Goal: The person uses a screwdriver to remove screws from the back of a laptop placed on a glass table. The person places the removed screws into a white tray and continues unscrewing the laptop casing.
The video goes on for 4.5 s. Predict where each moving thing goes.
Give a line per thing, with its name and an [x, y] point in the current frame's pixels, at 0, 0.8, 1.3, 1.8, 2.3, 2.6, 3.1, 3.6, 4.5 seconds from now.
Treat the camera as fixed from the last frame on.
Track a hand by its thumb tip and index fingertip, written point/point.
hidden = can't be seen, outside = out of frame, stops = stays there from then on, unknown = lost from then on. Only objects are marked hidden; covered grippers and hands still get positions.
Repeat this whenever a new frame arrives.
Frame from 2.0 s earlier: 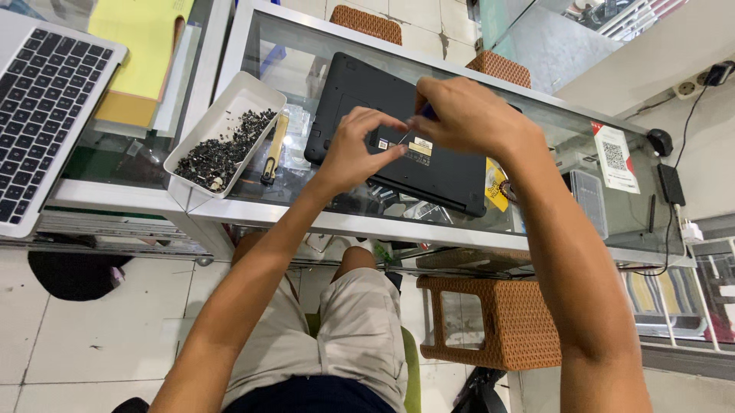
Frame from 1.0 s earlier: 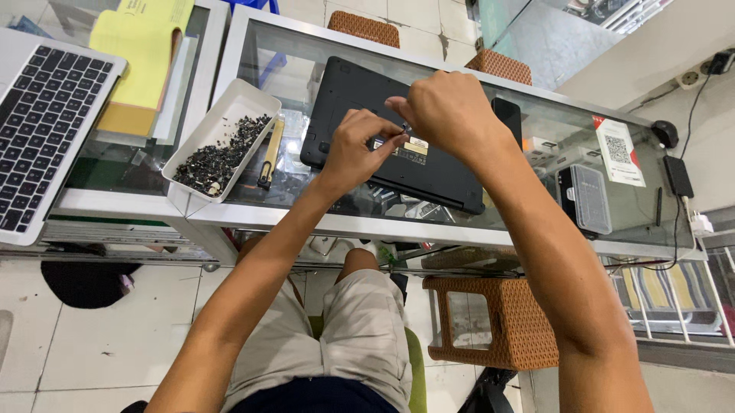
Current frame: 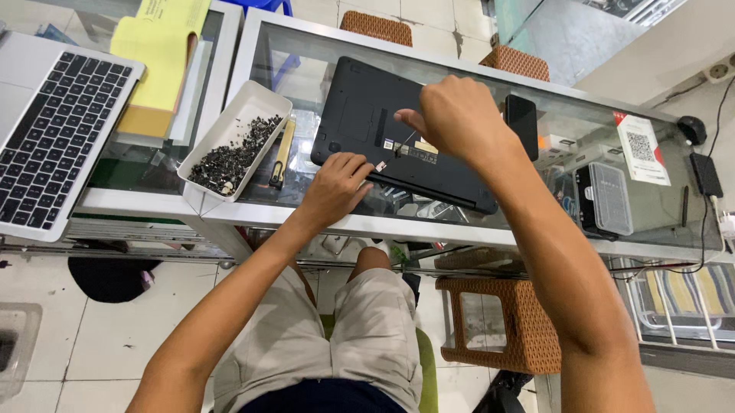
blue-handled screwdriver: [413, 131] [420, 124] [415, 120] [418, 132] [443, 118] [424, 162] [409, 171] [413, 170] [393, 178]
left hand: [371, 184]/[371, 167] [374, 182]/[383, 176] [377, 186]/[382, 177] [370, 178]/[376, 172] [370, 171]/[372, 158] [365, 157]/[371, 153] [362, 155]/[365, 155] [365, 154]/[367, 153] [373, 166]/[371, 165]
right hand: [405, 117]/[438, 122] [412, 142]/[428, 113] [406, 124]/[425, 113] [399, 125]/[447, 130] [443, 114]/[455, 112] [439, 167]/[443, 163] [423, 175]/[428, 172] [430, 172]/[432, 171] [415, 192]/[406, 198]

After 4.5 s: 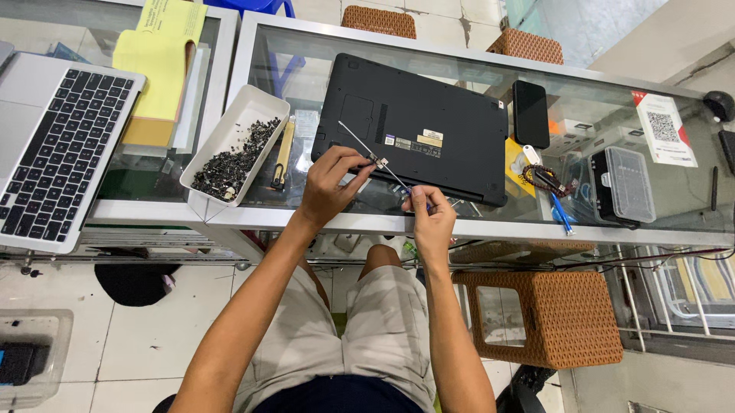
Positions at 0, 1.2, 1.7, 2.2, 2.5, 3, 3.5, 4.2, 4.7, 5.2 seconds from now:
blue-handled screwdriver: [393, 174] [401, 177] [401, 176] [402, 176] [399, 176] [427, 163] [417, 171] [369, 178] [369, 173] [453, 196]
left hand: [372, 163]/[369, 162] [364, 158]/[371, 164] [377, 176]/[378, 167] [372, 163]/[377, 162] [374, 168]/[377, 162] [370, 170]/[371, 167] [319, 119]/[325, 119] [312, 127]/[319, 122] [318, 128]/[324, 122] [387, 178]/[396, 168]
right hand: [416, 187]/[408, 193] [424, 187]/[418, 194] [426, 187]/[418, 193] [425, 188]/[418, 192] [422, 190]/[419, 191] [446, 188]/[438, 190] [433, 195]/[427, 190] [392, 198]/[387, 194] [392, 193]/[389, 187] [488, 201]/[494, 204]

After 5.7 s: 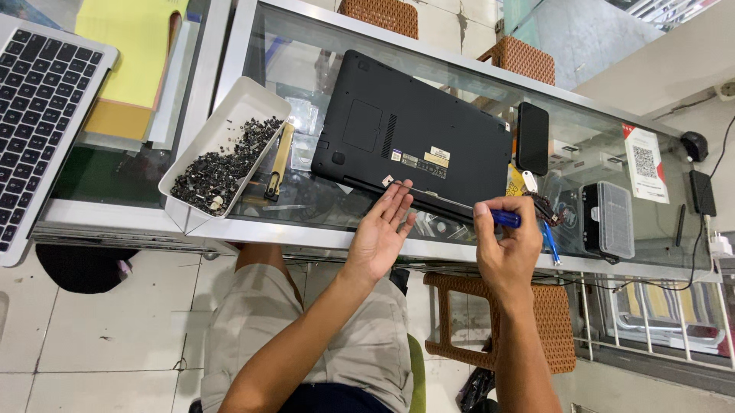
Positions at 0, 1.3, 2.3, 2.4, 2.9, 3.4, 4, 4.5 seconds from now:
blue-handled screwdriver: [462, 205] [464, 164] [419, 186] [419, 185] [416, 177] [425, 144] [442, 113] [457, 107]
left hand: [391, 198]/[398, 182] [380, 173]/[386, 166] [366, 156]/[368, 152] [367, 158]/[369, 151] [382, 177]/[383, 156] [342, 113]/[347, 117] [367, 80]/[377, 82] [374, 91]/[384, 85]
right hand: [486, 203]/[492, 207] [485, 163]/[494, 156] [450, 195]/[444, 196] [451, 196]/[446, 197] [446, 194]/[437, 196] [462, 172]/[450, 178] [475, 117]/[472, 130] [490, 109]/[494, 119]

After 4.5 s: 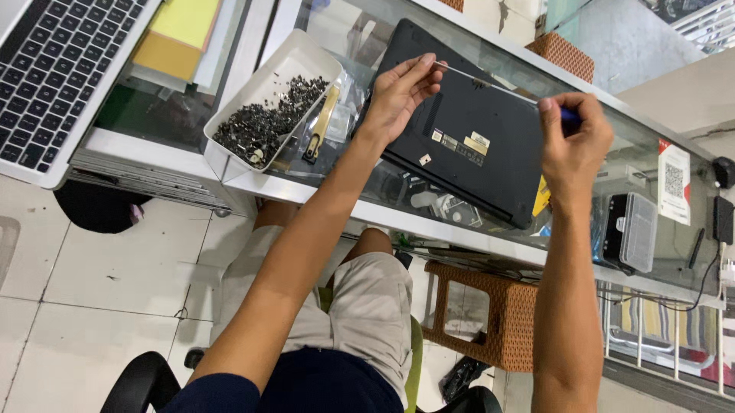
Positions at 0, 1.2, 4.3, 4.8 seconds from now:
blue-handled screwdriver: [512, 93] [478, 63] [434, 18] [500, 43]
left hand: [427, 64]/[438, 60] [420, 92]/[414, 61] [397, 56]/[404, 46] [385, 128]/[380, 104]
right hand: [547, 99]/[549, 110] [497, 48]/[509, 58] outside unknown

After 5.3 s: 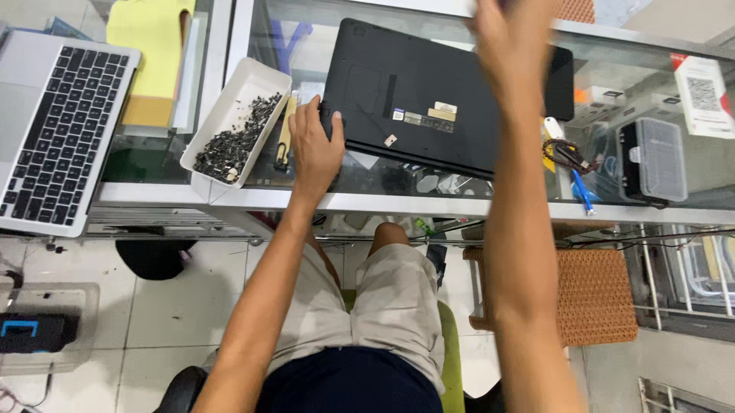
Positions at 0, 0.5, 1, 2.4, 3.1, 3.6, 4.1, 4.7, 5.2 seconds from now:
blue-handled screwdriver: [491, 9] [548, 125] [553, 145] [528, 174] [485, 224] [464, 230] [489, 248] [589, 160] [576, 132]
black laptop: [420, 96] [425, 103] [416, 130] [414, 137] stops
left hand: [334, 112]/[321, 97] [342, 112]/[321, 111] [339, 151]/[312, 142] [327, 159]/[316, 141] [483, 208]/[490, 197] [420, 180]/[422, 188] [454, 173]/[456, 183] [517, 136]/[525, 134] [519, 151]/[515, 128]
right hand: [510, 2]/[506, 22] [544, 146]/[538, 153] [548, 168]/[536, 174] [533, 196]/[524, 196] [482, 254]/[477, 246] [476, 266]/[472, 257] [496, 277]/[492, 270] [630, 165]/[632, 171] [606, 118]/[613, 124]

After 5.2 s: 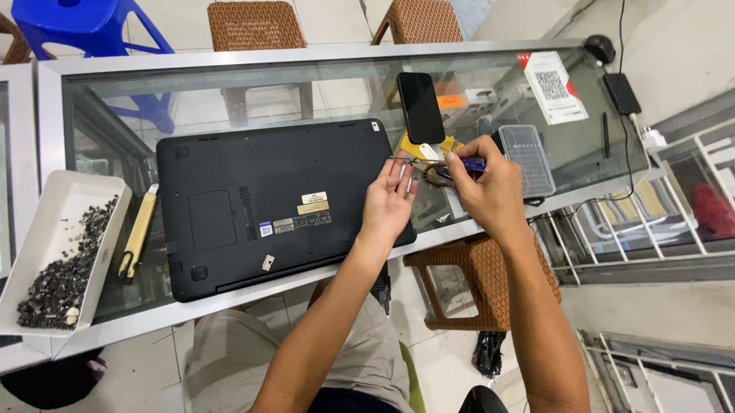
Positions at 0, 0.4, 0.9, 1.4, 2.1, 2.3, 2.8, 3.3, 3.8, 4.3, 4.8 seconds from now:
blue-handled screwdriver: [439, 162] [431, 145] [425, 139] [414, 124] [417, 110] [415, 103] [409, 111] [397, 119] [407, 134] [304, 157] [284, 168]
left hand: [399, 183]/[393, 157] [394, 179]/[393, 154] [390, 177]/[391, 156] [385, 131]/[394, 112] [422, 122]/[418, 119] [417, 120]/[417, 115] [410, 125]/[408, 120] [343, 150]/[346, 138] [318, 186]/[317, 167] [262, 160]/[265, 142] [251, 167]/[250, 152]
right hand: [451, 156]/[458, 160] [438, 140]/[448, 141] [431, 132]/[441, 132] [401, 106]/[435, 104] [407, 89]/[439, 92] [419, 101]/[430, 90] [407, 112]/[428, 108] [394, 103]/[422, 97] [408, 122]/[428, 115] [336, 164]/[333, 172] [315, 172]/[309, 192]

